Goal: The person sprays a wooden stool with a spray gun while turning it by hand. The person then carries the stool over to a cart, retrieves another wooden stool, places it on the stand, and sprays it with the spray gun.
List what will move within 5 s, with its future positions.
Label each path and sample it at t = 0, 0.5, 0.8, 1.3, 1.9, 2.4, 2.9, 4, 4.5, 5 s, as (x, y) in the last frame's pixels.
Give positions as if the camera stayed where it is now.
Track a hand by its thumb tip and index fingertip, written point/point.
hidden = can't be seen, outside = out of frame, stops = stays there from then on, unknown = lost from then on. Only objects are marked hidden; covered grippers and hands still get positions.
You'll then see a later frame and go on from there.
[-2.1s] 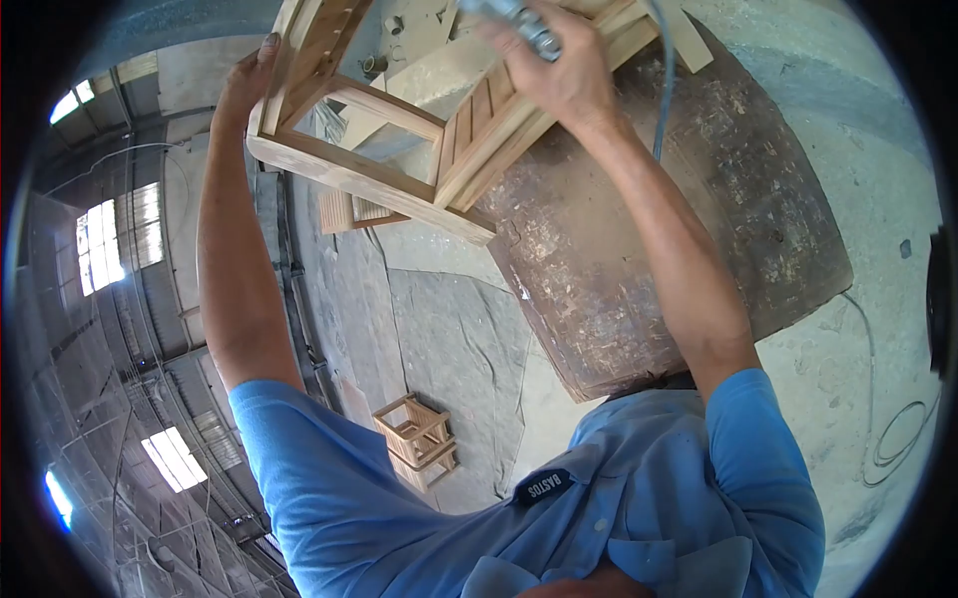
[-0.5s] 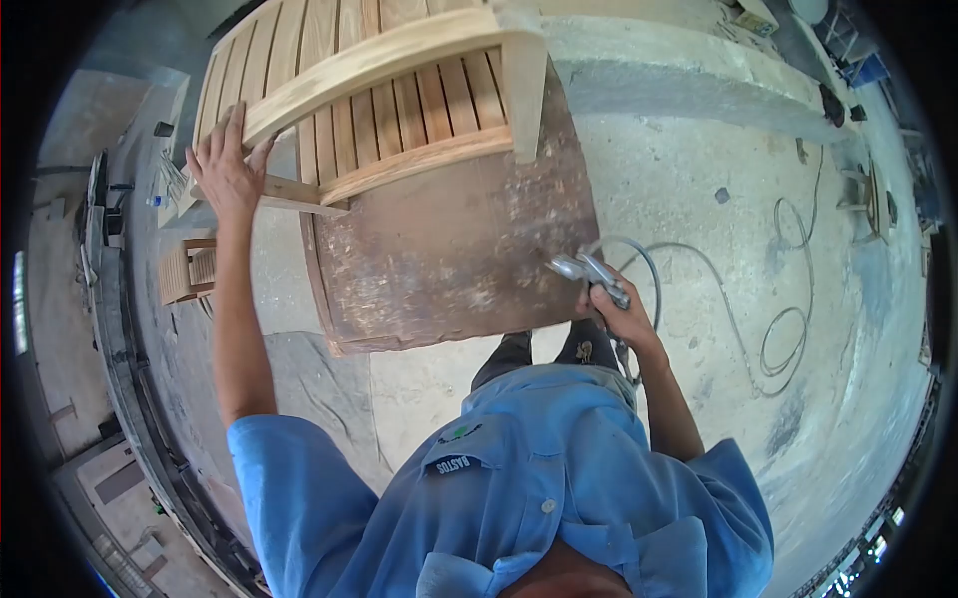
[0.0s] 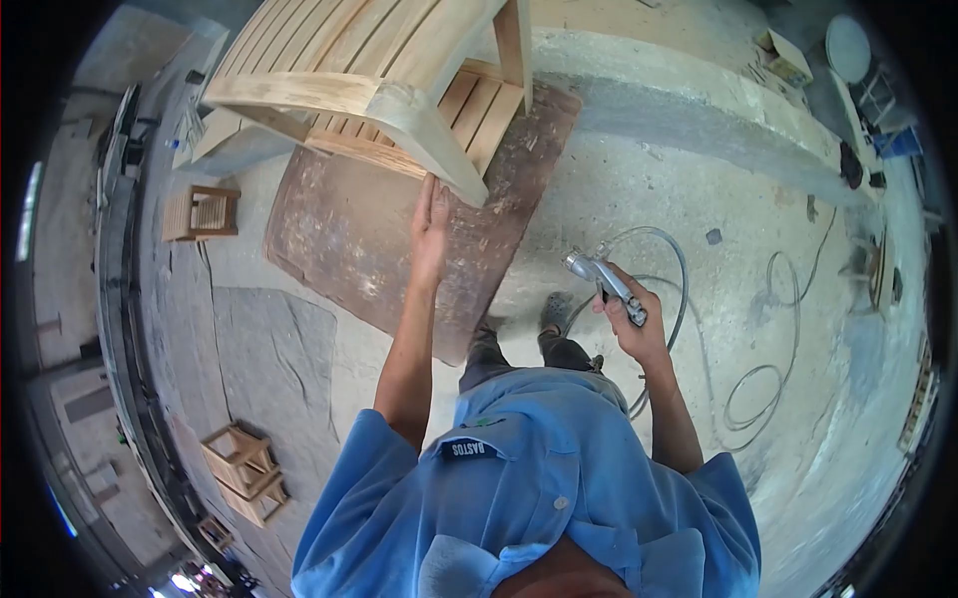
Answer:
slatted wooden stool: (392, 87) (422, 109) (437, 114) (444, 129) (458, 174) (458, 174) (458, 174) (453, 111) (368, 46) (338, 22)
silver spray gun with hose: (605, 283) (619, 347) (706, 320) (763, 322) (652, 292) (610, 351) (593, 342) (663, 305) (671, 251) (569, 175)
left hand: (444, 200)/(431, 175) (421, 248)/(424, 221) (413, 258)/(417, 233) (408, 267)/(414, 243) (447, 376)/(447, 370) (440, 411)/(436, 401) (450, 464)/(449, 459) (392, 170)/(362, 161) (241, 21)/(228, 54) (219, 7)/(215, 35)
right hand: (602, 300)/(601, 267) (640, 397)/(617, 313) (720, 367)/(699, 287) (778, 381)/(762, 290) (654, 293)/(644, 294) (638, 382)/(597, 341) (598, 346)/(587, 343) (665, 312)/(654, 294) (665, 281)/(659, 238) (563, 205)/(566, 160)

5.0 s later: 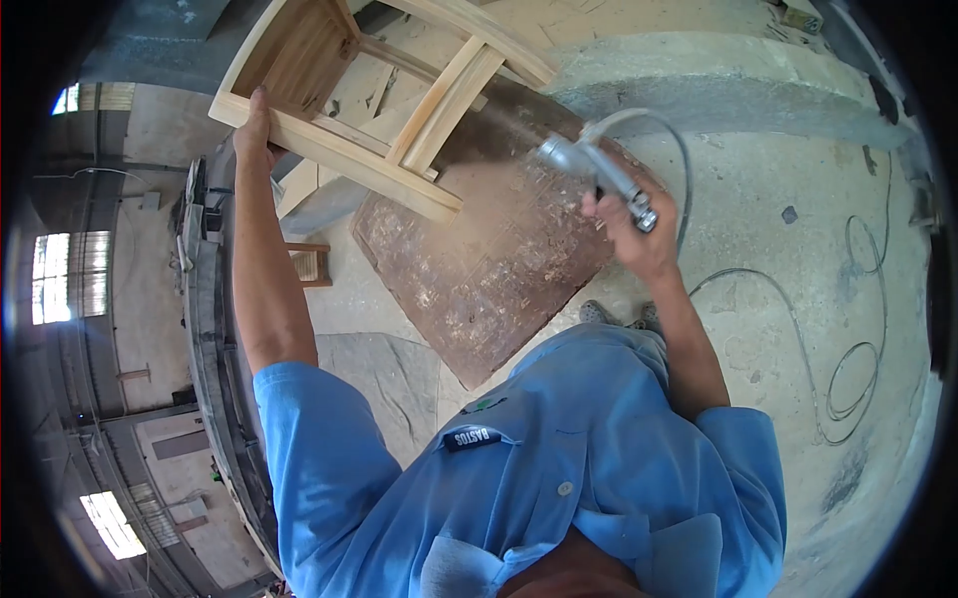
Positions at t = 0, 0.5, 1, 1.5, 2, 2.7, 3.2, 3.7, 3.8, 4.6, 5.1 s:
slatted wooden stool: (374, 82) (353, 90) (342, 98) (339, 101) (332, 112) (333, 113) (343, 99) (330, 115) (320, 112) (341, 88) (364, 77)
silver spray gun with hose: (599, 172) (564, 144) (487, 135) (529, 73) (473, 144) (456, 123) (513, 97) (497, 97) (500, 101) (496, 130) (537, 141)
left hand: (262, 87)/(267, 110) (248, 92)/(254, 116) (237, 95)/(245, 117) (235, 98)/(242, 120) (233, 101)/(238, 122) (229, 104)/(236, 118) (265, 107)/(266, 128) (257, 120)/(262, 137) (253, 117)/(261, 131) (268, 93)/(276, 105) (283, 81)/(292, 95)
right hand: (596, 199)/(595, 160) (554, 166)/(564, 133) (487, 159)/(480, 124) (528, 88)/(531, 65) (467, 150)/(469, 142) (449, 125)/(456, 117) (504, 99)/(512, 99) (494, 99)/(501, 110) (498, 104)/(503, 112) (494, 141)/(488, 124) (531, 151)/(528, 136)

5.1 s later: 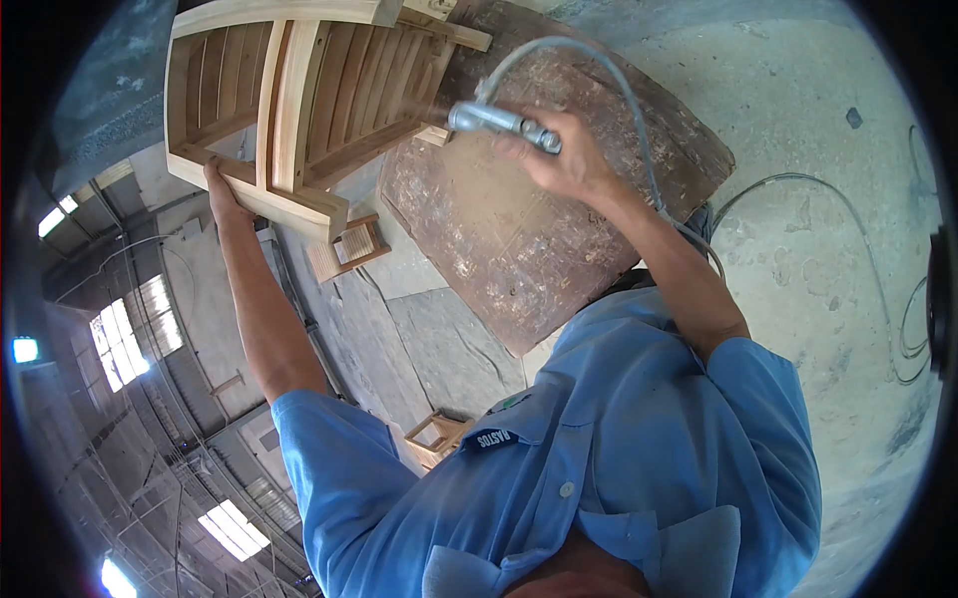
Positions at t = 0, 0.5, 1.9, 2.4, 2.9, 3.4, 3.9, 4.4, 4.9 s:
slatted wooden stool: (292, 105) (303, 101) (299, 104) (265, 106) (327, 162) (312, 192) (287, 206) (297, 350) (417, 491)
silver spray gun with hose: (503, 124) (513, 105) (485, 175) hidden hidden hidden hidden hidden hidden
left hand: (214, 156)/(235, 155) (218, 154)/(241, 154) (221, 158)/(239, 157) (233, 194)/(235, 193) (397, 265)/(372, 269) (431, 292)/(397, 268) (258, 259)/(263, 238) (374, 453)/(330, 397) (416, 529)/(425, 495)
right hand: (494, 148)/(491, 117) (500, 132)/(508, 104) (479, 200)/(474, 159) unknown

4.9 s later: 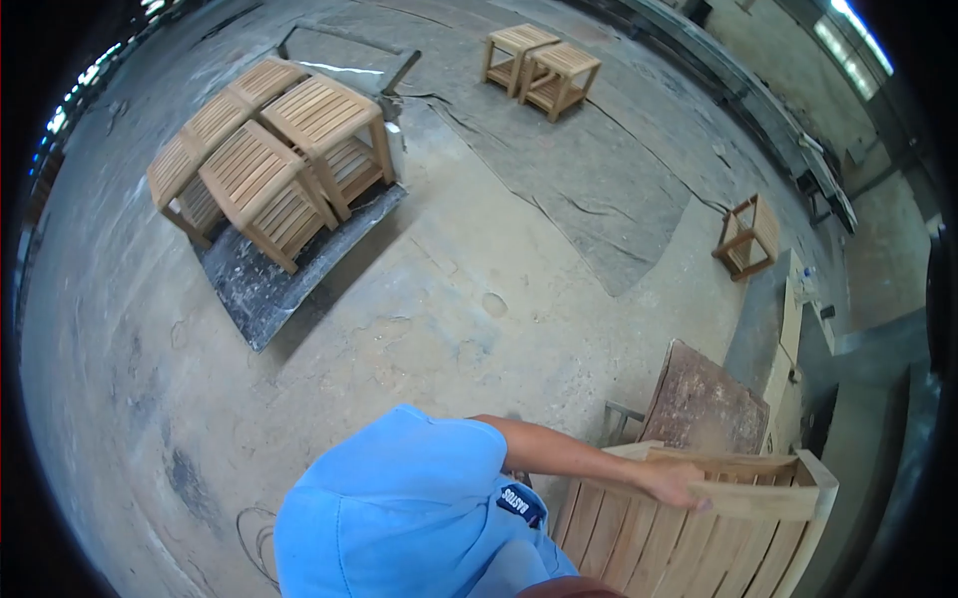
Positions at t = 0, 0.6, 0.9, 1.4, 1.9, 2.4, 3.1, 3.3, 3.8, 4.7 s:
slatted wooden stool: (696, 531) (726, 357) (706, 207) (692, 126) (661, 98) (617, 103) (604, 109) stops
left hand: (698, 512)/(691, 498) (707, 263)/(696, 275) (672, 143)/(665, 157) (669, 75)/(664, 86) (644, 58)/(640, 66) (610, 66)/(603, 74) (646, 60)/(647, 61) (675, 23)/(672, 27) (685, 9)/(687, 5) (452, 175)/(445, 190)
right hand: (728, 563)/(725, 555) (776, 421)/(762, 438) (763, 224)/(757, 253) (722, 129)/(724, 140) (689, 87)/(689, 95) (643, 86)/(642, 94) (635, 123)/(632, 131) (631, 129)/(626, 138) (533, 133)/(524, 137) (501, 150)/(503, 150)

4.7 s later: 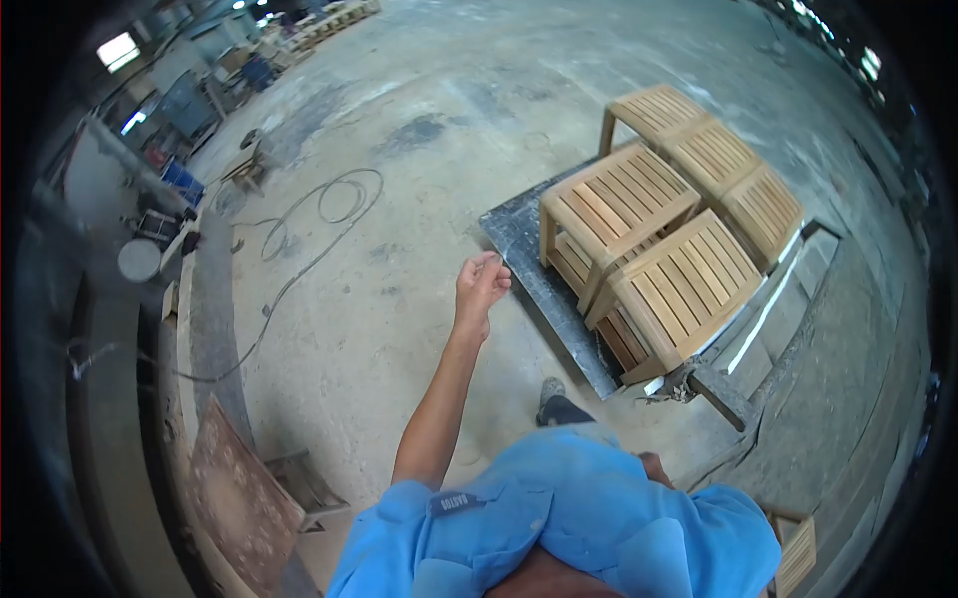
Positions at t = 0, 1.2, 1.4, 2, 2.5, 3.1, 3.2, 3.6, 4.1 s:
slatted wooden stool: (617, 217) (565, 191) (534, 200) (427, 218) (218, 235) (151, 302) (146, 318) (157, 358) (191, 398)
left hand: (497, 259)/(495, 259) (508, 185)/(503, 199) (470, 189)/(465, 207) (362, 231)/(364, 262) (188, 341)/(206, 365) (148, 374)/(161, 391) (145, 388)/(159, 403) (163, 419)/(176, 427) (170, 411)/(175, 434)
right hand: (630, 453)/(632, 460) (628, 206)/(639, 199) (604, 192)/(616, 199) (494, 151)/(496, 167) (229, 170)/(232, 177) (127, 280)/(128, 290) (123, 296)/(124, 304) (139, 330)/(142, 333) (102, 259)/(93, 257)

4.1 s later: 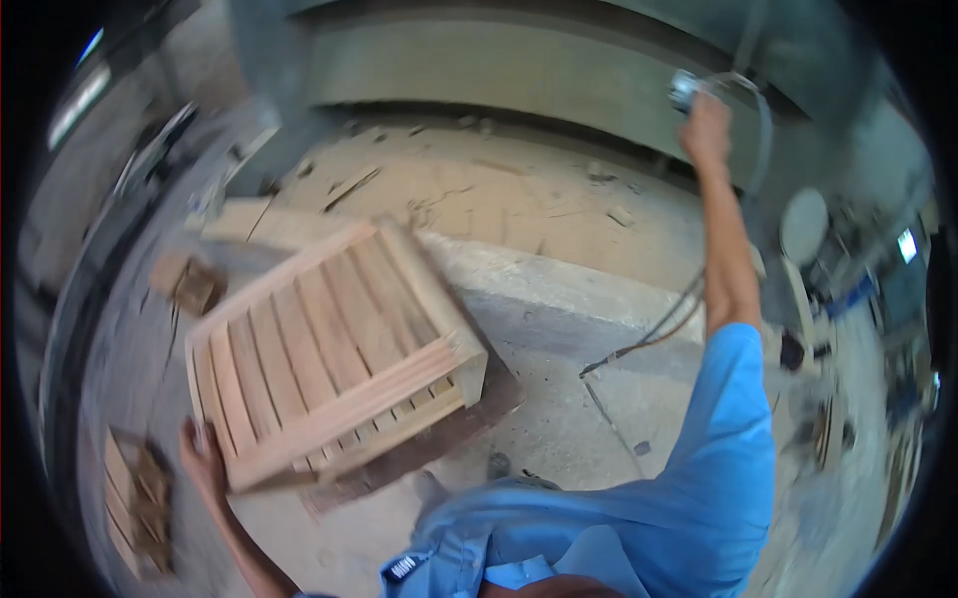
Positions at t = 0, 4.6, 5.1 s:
silver spray gun with hose: (689, 93) hidden (373, 471)
slatted wooden stool: (332, 359) hidden (332, 461)

